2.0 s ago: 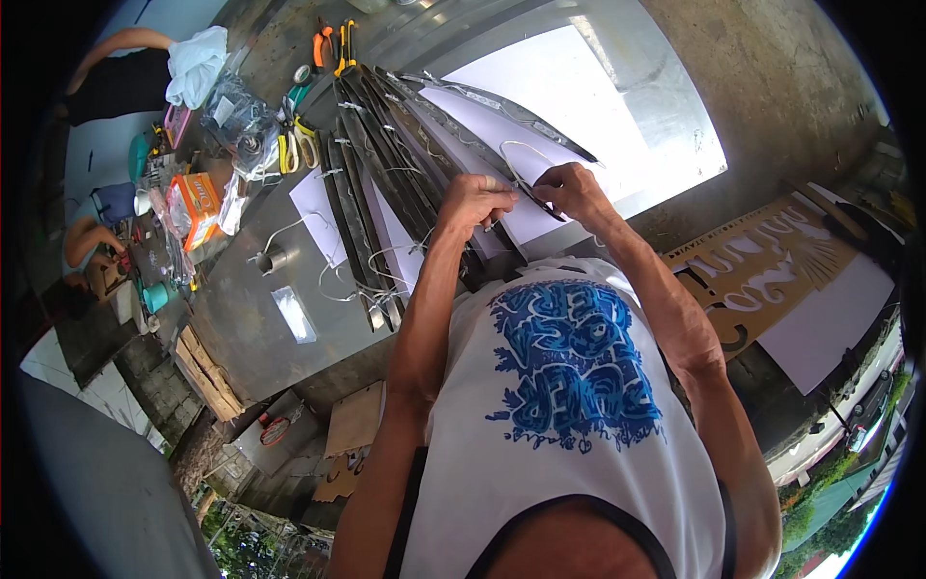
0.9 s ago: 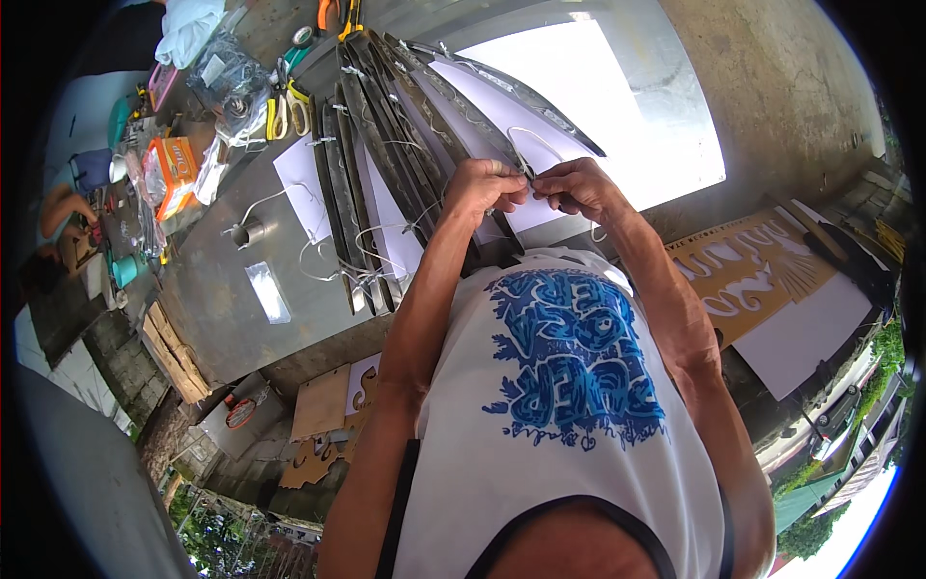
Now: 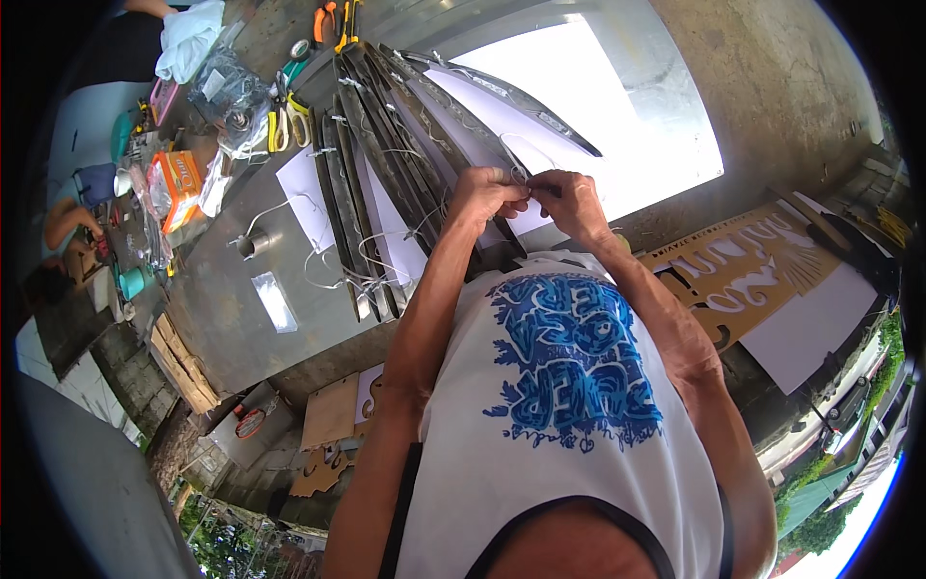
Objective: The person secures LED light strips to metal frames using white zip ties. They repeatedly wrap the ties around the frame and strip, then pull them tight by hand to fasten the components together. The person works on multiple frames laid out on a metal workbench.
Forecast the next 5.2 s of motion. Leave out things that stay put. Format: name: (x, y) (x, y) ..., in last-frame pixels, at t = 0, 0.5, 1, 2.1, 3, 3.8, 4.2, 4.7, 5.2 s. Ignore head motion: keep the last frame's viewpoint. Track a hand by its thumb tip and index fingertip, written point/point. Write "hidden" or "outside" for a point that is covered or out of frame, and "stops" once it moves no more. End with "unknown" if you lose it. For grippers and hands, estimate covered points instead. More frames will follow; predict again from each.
white zip tie: (527, 185) (523, 186) (540, 183) (546, 180) (538, 180) (528, 170) (527, 168) (524, 173) (521, 173)
curved metal frame with LED strip: (466, 120) (454, 121) (485, 120) (477, 111) (474, 117) (479, 126) stops
left hand: (526, 190)/(523, 187) (519, 193)/(518, 194) (540, 178)/(540, 181) (545, 171)/(544, 177) (536, 177)/(536, 181) (503, 154)/(516, 152) (508, 158)/(513, 156) (508, 164)/(514, 171) (507, 171)/(513, 169)
right hand: (537, 191)/(531, 184) (529, 194)/(529, 193) (544, 183)/(546, 182) (555, 186)/(554, 181) (546, 185)/(547, 182) (546, 174)/(545, 173) (546, 169)/(547, 171) (543, 172)/(544, 171) (533, 174)/(531, 172)

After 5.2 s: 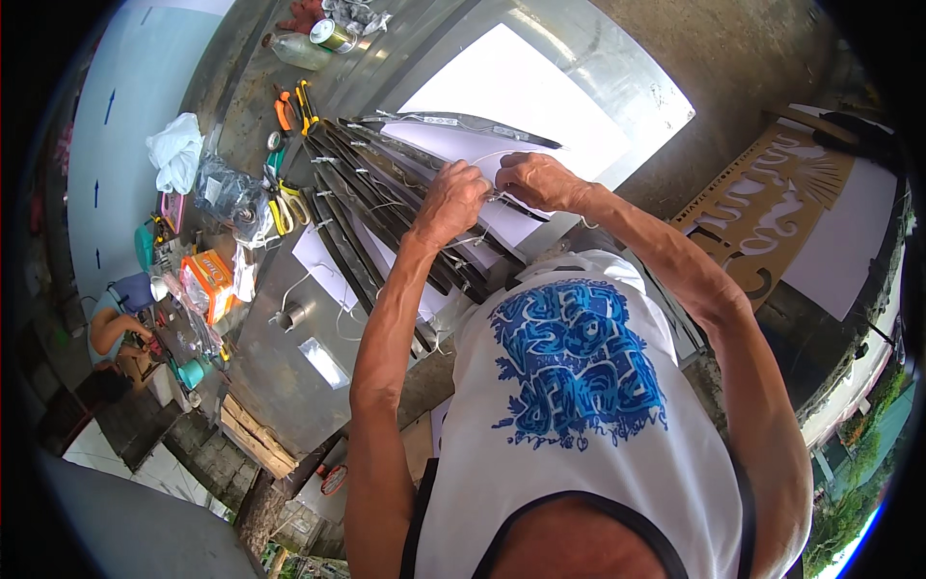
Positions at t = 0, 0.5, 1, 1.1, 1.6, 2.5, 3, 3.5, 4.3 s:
white zip tie: (495, 193) (491, 197) (487, 197) (485, 197) (486, 203) (501, 195) (500, 191) (513, 196) (522, 189)
curved metal frame with LED strip: (438, 168) (436, 170) (434, 169) (431, 171) (430, 175) (444, 171) (449, 170) (449, 169) (460, 171)
left hand: (480, 195)/(485, 192) (480, 202)/(487, 200) (483, 202)/(492, 199) (483, 202)/(493, 200) (496, 219)/(496, 206) (498, 222)/(497, 215) (495, 222)/(492, 222) (499, 220)/(493, 222) (512, 221)/(500, 208)
right hand: (507, 190)/(505, 188) (508, 194)/(503, 194) (513, 192)/(499, 196) (514, 190)/(499, 195) (512, 189)/(516, 185) (528, 200)/(526, 195) (511, 198)/(505, 191) (534, 200)/(531, 196) (527, 195)/(522, 189)

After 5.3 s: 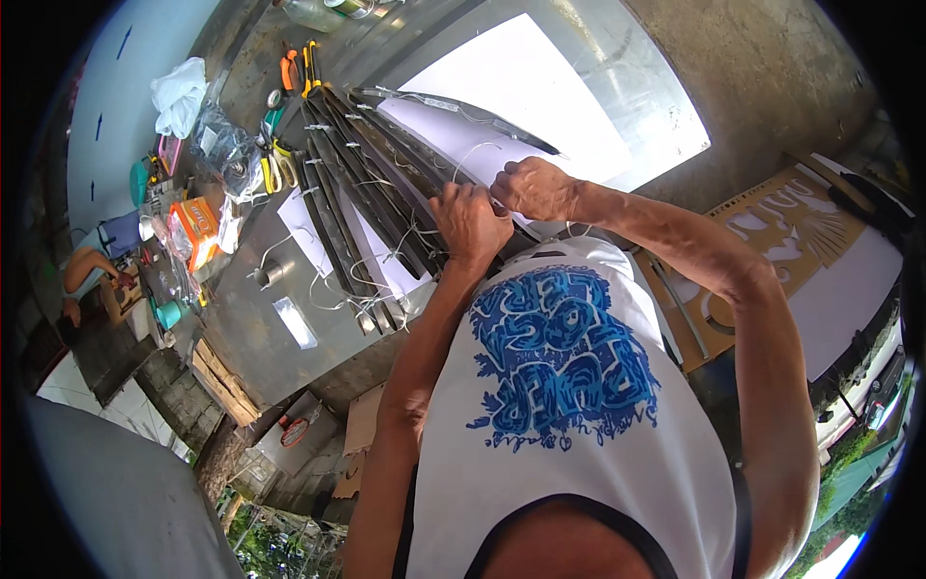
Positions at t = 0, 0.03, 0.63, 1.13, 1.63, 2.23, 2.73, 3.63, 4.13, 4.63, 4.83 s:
clear plastic bag of zip ties: (294, 323) (294, 323) (294, 323) (294, 323) (294, 323) (325, 292) (316, 300) (327, 277) (269, 251) (218, 105) (199, 240)
white zip tie: (501, 208) (499, 208) (486, 212) (517, 153) stops
white zip tie: hidden hidden hidden hidden hidden hidden hidden (379, 173) (609, 107) (677, 199) (674, 221)
curved metal frame with LED strip: (437, 162) (435, 161) (405, 166) (391, 111) stops
left hand: (497, 202)/(486, 204) (498, 202)/(487, 204) (505, 205)/(497, 199) (467, 199)/(457, 193) (315, 299)/(293, 305) (345, 270)/(337, 269) (372, 246)/(363, 246) (352, 246)/(351, 248) (289, 210)/(297, 206) (235, 82)/(227, 91) (251, 81)/(249, 80)
right hand: (512, 198)/(509, 196) (512, 198)/(509, 196) (532, 198)/(520, 192) (541, 163)/(518, 150) (623, 123)/(596, 108) (380, 238)/(356, 240) (364, 244)/(342, 235) (389, 127)/(389, 130) (598, 81)/(582, 71) (676, 150)/(667, 135) (680, 177)/(673, 167)

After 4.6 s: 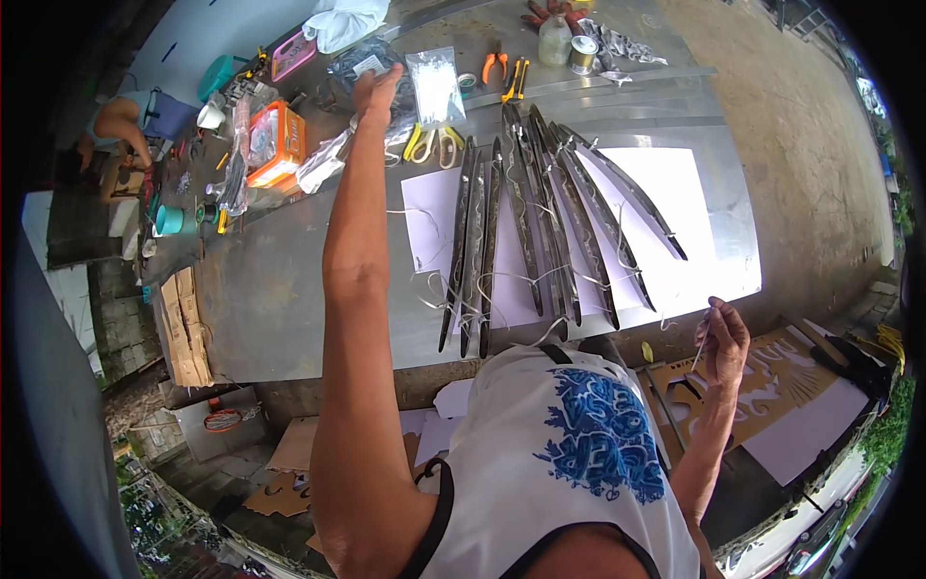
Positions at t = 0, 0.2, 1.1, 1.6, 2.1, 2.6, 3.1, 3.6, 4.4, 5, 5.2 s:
clear plastic bag of zip ties: (435, 87) (384, 198) stops
white zip tie: (702, 345) (692, 360) (622, 263) (617, 257) (542, 252) (511, 259) (541, 243) (590, 273) (570, 286) (588, 327) (547, 287)
curved metal frame with LED strip: (632, 190) (632, 190) (632, 190) (564, 199) (511, 227) (490, 232) (495, 244) stops
left hand: (392, 70)/(375, 72) (418, 82)/(411, 79) (605, 274)/(604, 247) (616, 266)/(611, 251) (554, 273)/(534, 259) (532, 273)/(513, 259) (518, 285)/(499, 271) (584, 287)/(575, 277) (560, 300)/(555, 294) (515, 301)/(509, 287) (508, 282)/(506, 267)
right hand: (713, 310)/(710, 298) (708, 330)/(704, 321) (630, 274)/(631, 264) (631, 247)/(625, 246) (542, 240)/(545, 238) (515, 247)/(512, 250) (555, 187)/(532, 190) (596, 217)/(559, 221) (593, 271)/(583, 265) (602, 317)/(593, 316) (568, 282)/(557, 282)

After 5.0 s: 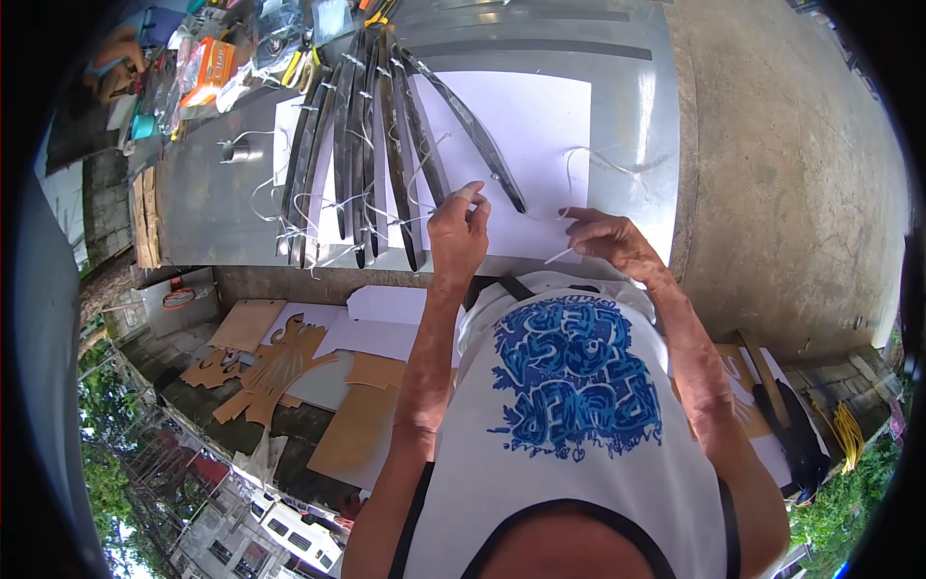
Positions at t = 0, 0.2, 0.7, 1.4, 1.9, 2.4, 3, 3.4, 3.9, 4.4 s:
white zip tie: (561, 253) (525, 197) (479, 164) (520, 157) (507, 160) (507, 160) (509, 162) (499, 175) (499, 183) (514, 193)
left hand: (486, 204)/(483, 188) (483, 182)/(484, 166) (483, 153)/(491, 153) (487, 156)/(487, 150) (484, 164)/(479, 160) (486, 161)/(481, 153) (493, 163)/(486, 155) (487, 178)/(488, 173) (491, 201)/(490, 197) (504, 199)/(506, 201)
right hand: (580, 247)/(570, 242) (550, 198)/(538, 194) (505, 154)/(499, 153) (558, 154)/(553, 152) (535, 159)/(533, 155) (542, 166)/(538, 162) (536, 164)/(530, 158) (520, 175)/(511, 168) (520, 181)/(512, 177) (527, 196)/(523, 194)

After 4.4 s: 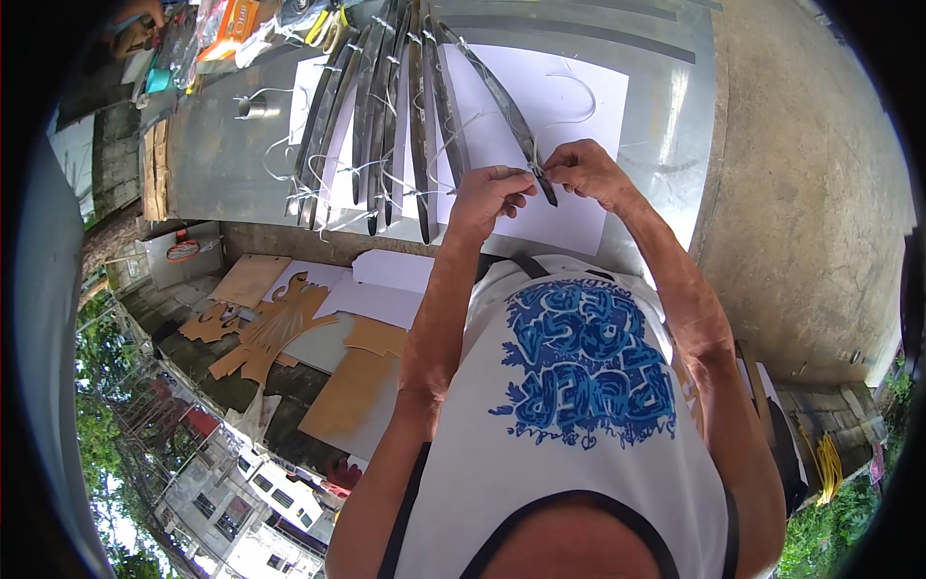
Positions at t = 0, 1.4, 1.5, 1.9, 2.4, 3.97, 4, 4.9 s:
left hand: (530, 177)/(531, 180) (531, 172)/(533, 174) (532, 171)/(533, 173) (534, 171)/(535, 171) (539, 174)/(537, 173) (536, 153)/(529, 147) stops

